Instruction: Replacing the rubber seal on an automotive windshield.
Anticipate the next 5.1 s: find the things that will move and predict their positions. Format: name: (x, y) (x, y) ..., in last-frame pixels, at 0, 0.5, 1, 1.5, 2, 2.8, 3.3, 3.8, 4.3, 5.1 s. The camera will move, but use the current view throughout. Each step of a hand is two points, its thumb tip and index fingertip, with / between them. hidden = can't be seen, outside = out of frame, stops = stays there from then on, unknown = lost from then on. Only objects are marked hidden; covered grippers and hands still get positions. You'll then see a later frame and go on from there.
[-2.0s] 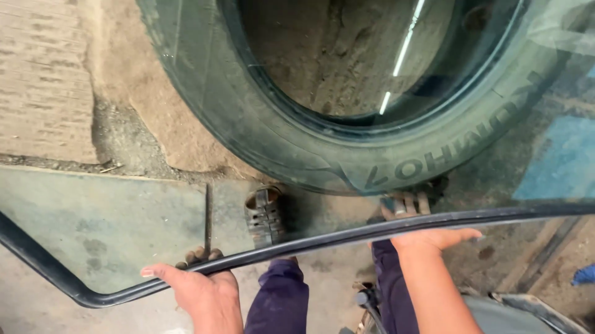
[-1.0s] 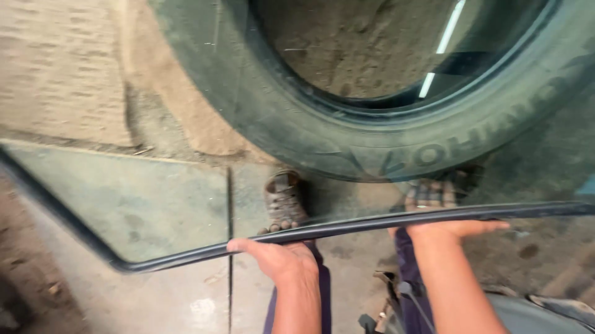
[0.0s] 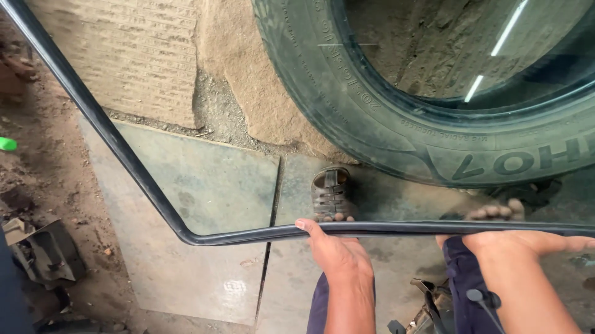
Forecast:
windshield glass with black rubber seal: (381, 107) (399, 110) (414, 95) (412, 98) (432, 81) (473, 66) (486, 62) (512, 52) (507, 46) (480, 54)
left hand: (295, 221)/(317, 211) (289, 222)/(323, 208) (299, 204)/(325, 201) (398, 190)/(407, 193) (405, 186)/(410, 188) (432, 187)/(447, 193) (468, 188)/(474, 196) (474, 189)/(484, 200) (491, 191)/(493, 195) (485, 188)/(497, 194)
right hand: outside/(514, 207) (592, 240)/(515, 196) outside/(527, 203) outside/(523, 196) outside/(554, 180) outside outside outside outside outside

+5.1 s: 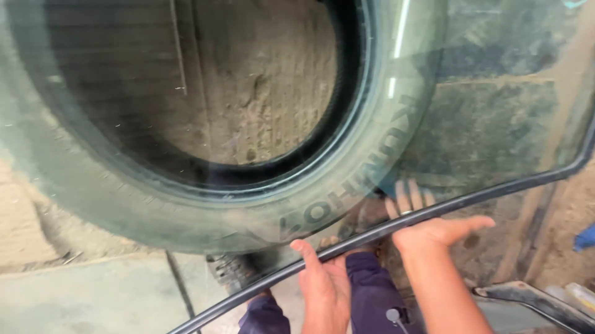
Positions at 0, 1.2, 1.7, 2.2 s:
windshield glass with black rubber seal: (260, 130) (210, 173) (191, 192) (209, 174)
left hand: (294, 243)/(317, 236) (252, 273)/(291, 248) outside/(193, 290) outside
right hand: (501, 221)/(423, 191) (355, 209)/(349, 226) (359, 208)/(356, 225) (353, 206)/(347, 215)

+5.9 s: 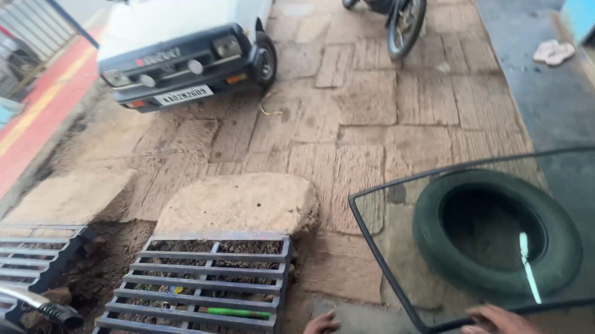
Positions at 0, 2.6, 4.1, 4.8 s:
windshield glass with black rubber seal: (488, 237) (488, 237) (505, 207) (492, 199)
left hand: (335, 320)/(336, 312) (457, 7)/(460, 7) (549, 156)/(545, 155) (527, 144)/(516, 145)
right hand: (468, 327)/(471, 312) (354, 164)/(343, 171) (456, 173)/(453, 171) (433, 174)/(430, 172)

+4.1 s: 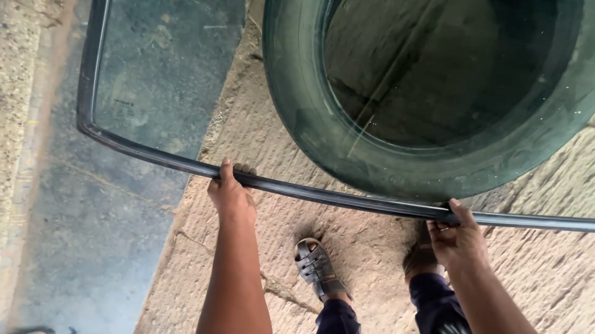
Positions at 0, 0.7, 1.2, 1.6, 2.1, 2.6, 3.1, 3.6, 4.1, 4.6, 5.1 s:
windshield glass with black rubber seal: (372, 83) (379, 113) (406, 108) (402, 82) (319, 116) (339, 128) (348, 104) (360, 110) (371, 104) (387, 96) (368, 98)
left hand: (226, 160)/(227, 165) (242, 210)/(258, 216) (228, 208)/(234, 212) (180, 224)/(150, 243) (145, 137)/(120, 159) (148, 142)/(136, 167) (146, 143)/(131, 168) (148, 144)/(140, 172) (123, 155)/(119, 181) (304, 206)/(262, 199) (260, 228)/(230, 208)
right hand: (452, 202)/(452, 208) (501, 221)/(487, 227) (508, 217)/(483, 230) (442, 241)/(415, 254) (278, 236)/(241, 210) (284, 218)/(254, 188) (395, 262)/(348, 228) (494, 261)/(440, 235) (454, 256)/(474, 248) (570, 278)/(557, 277) outside

